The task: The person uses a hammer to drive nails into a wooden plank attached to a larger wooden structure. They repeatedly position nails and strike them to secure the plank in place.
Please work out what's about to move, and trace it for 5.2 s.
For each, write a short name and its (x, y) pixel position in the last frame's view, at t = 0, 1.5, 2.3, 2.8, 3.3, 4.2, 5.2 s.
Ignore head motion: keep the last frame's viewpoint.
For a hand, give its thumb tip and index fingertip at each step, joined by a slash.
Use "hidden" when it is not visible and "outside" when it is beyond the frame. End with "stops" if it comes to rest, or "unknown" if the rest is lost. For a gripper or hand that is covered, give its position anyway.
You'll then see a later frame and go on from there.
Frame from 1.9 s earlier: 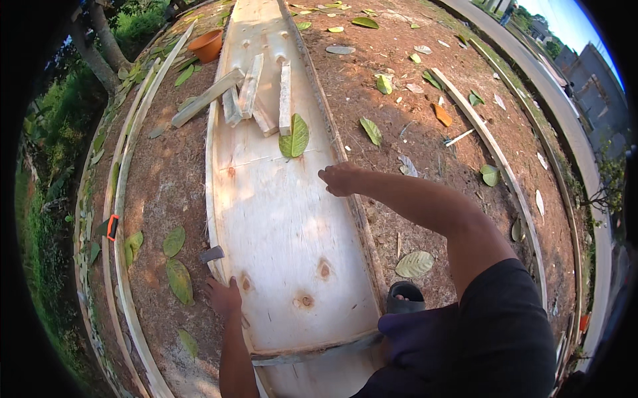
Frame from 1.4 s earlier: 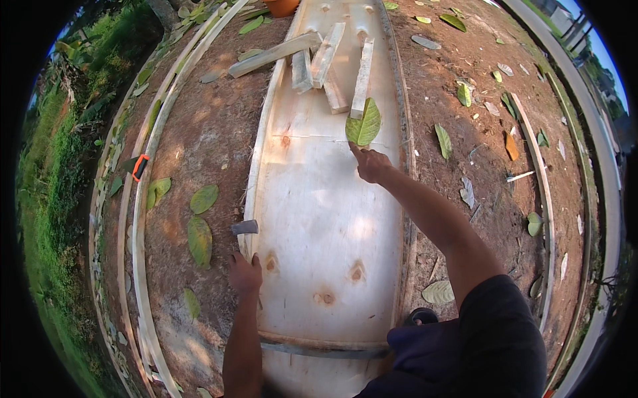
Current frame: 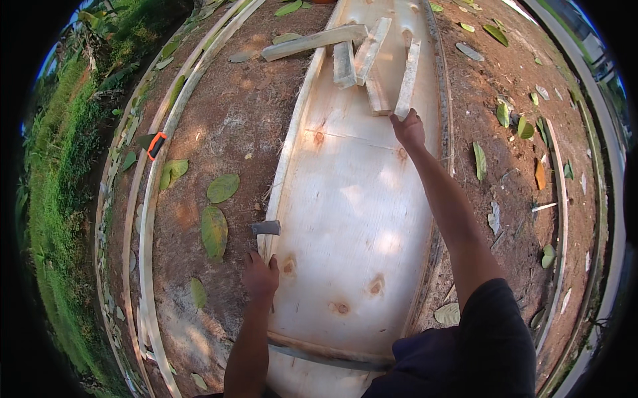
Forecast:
hatchet-style hammer with wooden handle: (265, 242) (262, 240) (248, 240) (245, 239) (258, 245) (447, 271) (452, 273)
short pale wooden plank: (408, 80) (360, 217) (344, 230) (349, 229) (367, 239) (363, 235) (364, 234)
bunch of metal nails: hidden hidden hidden hidden (274, 314) (356, 282) (363, 272)
left hand: (273, 258)/(257, 258) (267, 254)/(257, 255) (258, 252)/(250, 256) (256, 252)/(247, 254) (271, 260)/(260, 261) (363, 234)/(358, 246) (374, 227)/(369, 238)
right hand: (392, 116)/(409, 116) (376, 236)/(382, 211) (371, 244)/(363, 219) (369, 241)/(360, 217) (337, 303)/(339, 276) (438, 309)/(439, 304) (446, 306)/(446, 302)

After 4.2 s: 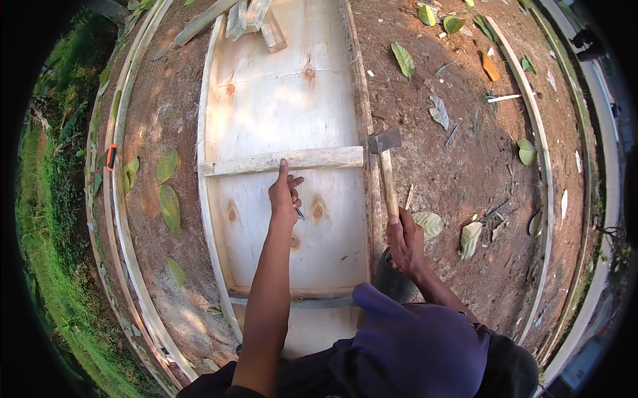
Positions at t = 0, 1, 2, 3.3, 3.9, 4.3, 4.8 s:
hatchet-style hammer with wooden handle: (388, 174) (399, 178) (376, 163) (385, 162) (214, 166) (230, 136) (193, 148)
short pale wooden plank: (285, 160) (283, 158) (284, 162) (287, 160) (275, 159) (278, 159) (272, 161)
bunch of metal nails: (299, 212) (301, 199) (288, 210) hidden hidden hidden hidden
left hand: (286, 160)/(294, 177) (294, 149)/(299, 163) (293, 154)/(294, 169) (293, 152)/(292, 166) (320, 148)/(316, 160) stops
right hand: (390, 220)/(393, 216) (402, 217)/(404, 213) (396, 193)/(400, 195) (400, 188)/(404, 196) (253, 171)/(266, 160) (261, 141)/(275, 132) (223, 150)/(243, 143)

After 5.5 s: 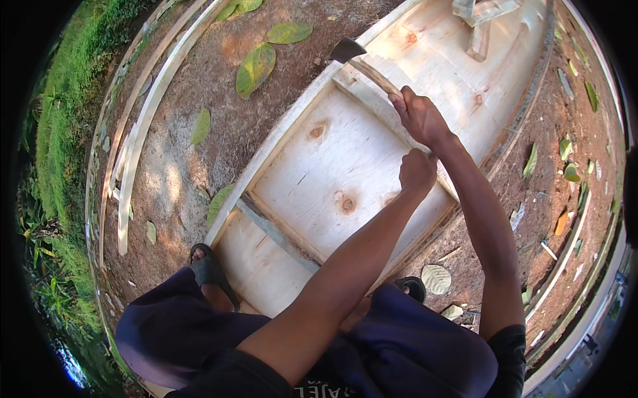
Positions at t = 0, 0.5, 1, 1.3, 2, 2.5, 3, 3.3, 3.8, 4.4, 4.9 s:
hatchet-style hammer with wooden handle: (367, 69) (361, 85) (339, 69) (357, 79) (362, 82) (360, 66) (417, 123) (486, 224) (486, 226) (457, 216) (471, 211)
short pale wooden plank: (399, 125) (398, 129) (391, 128) (395, 128) (396, 127) (389, 124) (398, 130) (406, 136) stops
left hand: (431, 155)/(419, 162) (431, 155)/(420, 159) (424, 155)/(414, 158) (427, 151)/(415, 157) (428, 153)/(416, 157) (425, 154)/(416, 159) (423, 149)/(404, 161) (419, 138)/(400, 154) (414, 136)/(396, 148) stops
right hand: (387, 94)/(400, 101) (386, 100)/(401, 102) (370, 91)/(384, 97) (378, 93)/(393, 99) (383, 97)/(399, 102) (382, 98)/(396, 107) (436, 161)/(445, 165) (472, 248)/(461, 256) (472, 251)/(460, 255) (451, 241)/(446, 254) (462, 238)/(456, 248)

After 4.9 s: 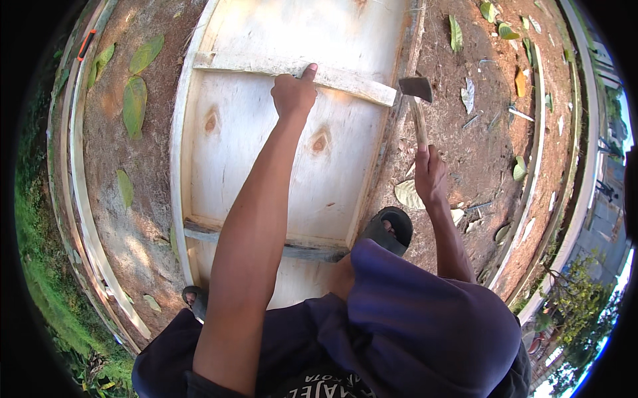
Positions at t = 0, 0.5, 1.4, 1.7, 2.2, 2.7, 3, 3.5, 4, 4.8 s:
hatchet-style hammer with wooden handle: (418, 112) (405, 118) (245, 32) (250, 13) (252, 52) (247, 59) (234, 98) outside (227, 51) (387, 102)
short pale wooden plank: (299, 72) (301, 73) (286, 77) (288, 72) (288, 71) (294, 73) stops
left hand: (316, 70)/(303, 92) (318, 67)/(308, 91) (333, 85)/(326, 105) (332, 82)/(331, 97) (334, 83)/(329, 95) (316, 102)/(307, 116) (216, 129)/(214, 135) (196, 167)/(176, 166) (197, 172)/(185, 168) (193, 161)/(183, 146)
right hand: (422, 145)/(422, 158) (414, 150)/(418, 161) (289, 58)/(308, 63) (282, 39)/(302, 46) (302, 63)/(295, 56) (279, 70)/(298, 64) (268, 108)/(299, 106) (221, 48)/(240, 57) (249, 86)/(267, 87) (375, 127)/(373, 144)

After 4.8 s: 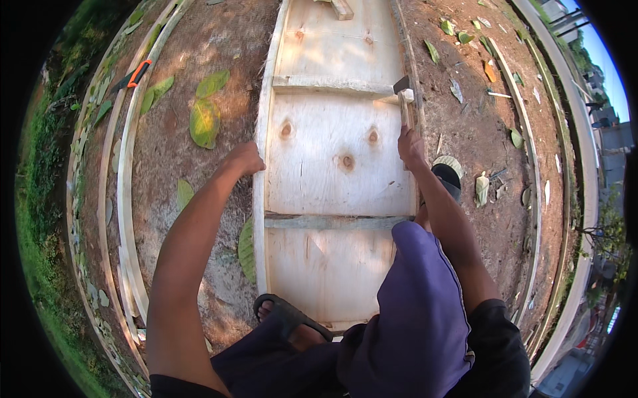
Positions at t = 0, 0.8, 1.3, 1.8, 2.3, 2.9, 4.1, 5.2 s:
hatchet-style hammer with wooden handle: (405, 102) (419, 205) (434, 198) (435, 157) (444, 160) (464, 143) (401, 40) (378, 44)
bunch of metal nails: hidden hidden (212, 243) (209, 306) (260, 285) hidden hidden (437, 302)
left hand: (265, 165)/(252, 156) (274, 169)/(259, 171) (218, 221)/(219, 225) (208, 280)/(212, 282) (264, 268)/(270, 262) (294, 242)/(291, 245) (312, 224)/(318, 239) (424, 311)/(422, 306)
right hand: (402, 121)/(403, 138) (439, 231)/(453, 231) (441, 223)/(442, 235) (443, 179)/(441, 191) (443, 181)/(437, 189) (451, 167)/(452, 171) (412, 62)/(418, 57) (389, 60)/(392, 55)

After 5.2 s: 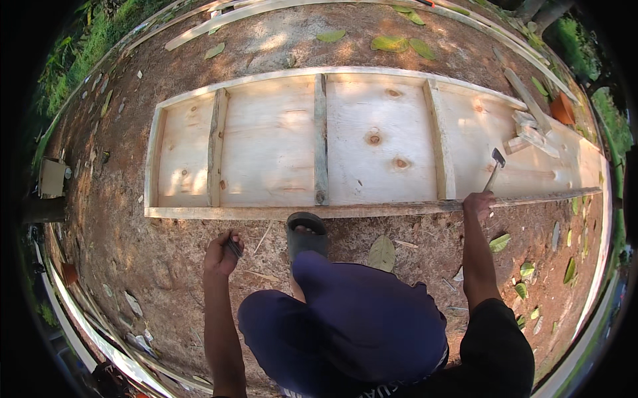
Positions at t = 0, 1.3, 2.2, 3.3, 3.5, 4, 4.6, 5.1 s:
hatchet-style hammer with wooden handle: (493, 173) (489, 190) (486, 185) (459, 211) (488, 190) (481, 168) (484, 162) (456, 162)
bunch of metal nails: (234, 248) (344, 268) (426, 169) (428, 161) (426, 164) (429, 167) (434, 153) hidden
left hand: (226, 230)/(231, 229) (341, 257)/(341, 248) (433, 171)/(429, 183) (446, 167)/(423, 175) (444, 169)/(421, 177) (447, 170)/(425, 170) (446, 155)/(430, 139) (446, 153)/(430, 138)
right hand: (481, 193)/(487, 197) (356, 269)/(347, 267) (475, 213)/(485, 208) (458, 243)/(455, 246) (486, 210)/(477, 211) (485, 184)/(475, 187) (480, 175)/(471, 181) (461, 182)/(456, 192)

